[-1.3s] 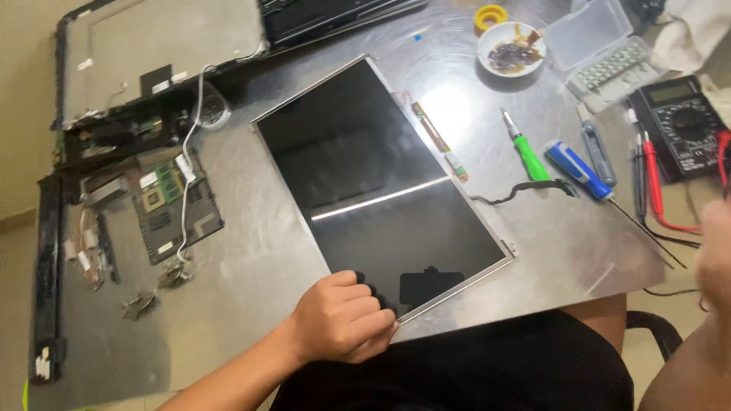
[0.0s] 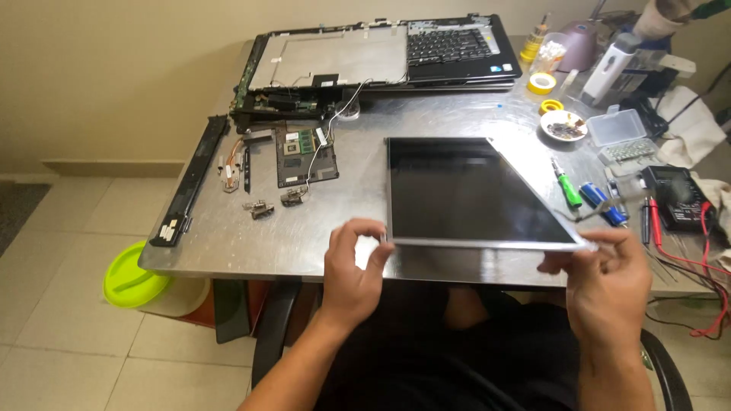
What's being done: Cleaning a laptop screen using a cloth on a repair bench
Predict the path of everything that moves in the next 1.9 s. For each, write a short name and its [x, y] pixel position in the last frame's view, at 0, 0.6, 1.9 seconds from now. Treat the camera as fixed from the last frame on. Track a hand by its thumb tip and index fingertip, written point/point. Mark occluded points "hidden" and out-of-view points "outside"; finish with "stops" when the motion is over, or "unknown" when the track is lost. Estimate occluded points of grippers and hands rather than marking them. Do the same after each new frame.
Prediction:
laptop LCD screen panel: [468, 194] [468, 181] [467, 156]
left hand: [389, 244]/[383, 235] [386, 218]/[379, 216] [406, 263]/[390, 234]
right hand: [582, 250]/[583, 237] [595, 223]/[589, 217] [559, 238]/[553, 218]

